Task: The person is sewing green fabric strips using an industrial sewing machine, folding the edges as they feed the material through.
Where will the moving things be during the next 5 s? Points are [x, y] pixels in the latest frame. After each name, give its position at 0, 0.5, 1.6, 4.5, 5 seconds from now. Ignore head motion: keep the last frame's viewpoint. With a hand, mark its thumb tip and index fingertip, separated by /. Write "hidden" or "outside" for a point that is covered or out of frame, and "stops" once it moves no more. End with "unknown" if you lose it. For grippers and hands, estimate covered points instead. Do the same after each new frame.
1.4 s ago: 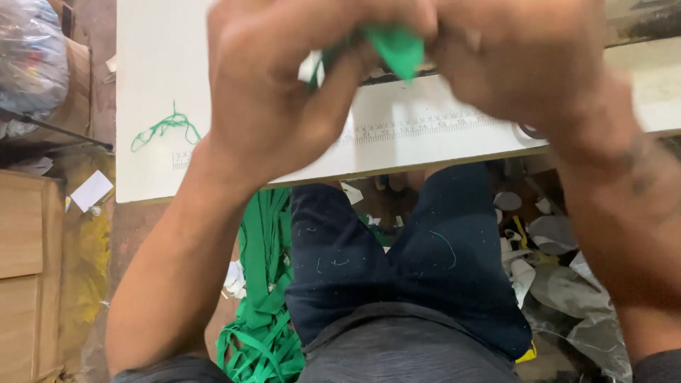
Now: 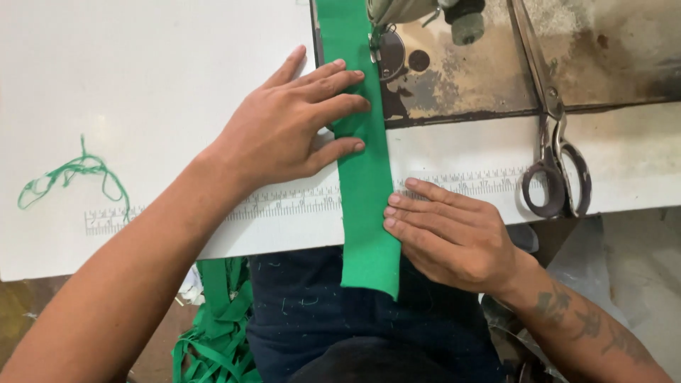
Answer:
green fabric strip: [362, 149] [355, 102] [355, 92] outside [293, 39]
left hand: [362, 148]/[366, 108] [355, 83]/[358, 44] [337, 159]/[364, 166] outside unknown
right hand: [391, 238]/[386, 223] [384, 166]/[375, 155] [390, 165]/[401, 155] unknown

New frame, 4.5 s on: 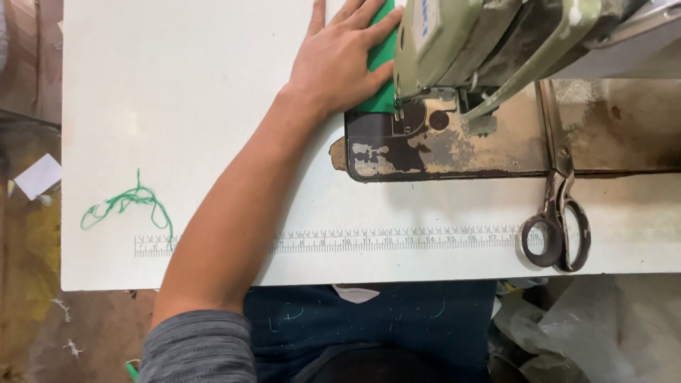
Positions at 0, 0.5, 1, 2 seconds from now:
green fabric strip: [381, 55] [322, 110] [243, 183] [296, 216]
large metal scissors: [562, 165] [562, 165] [573, 217] hidden

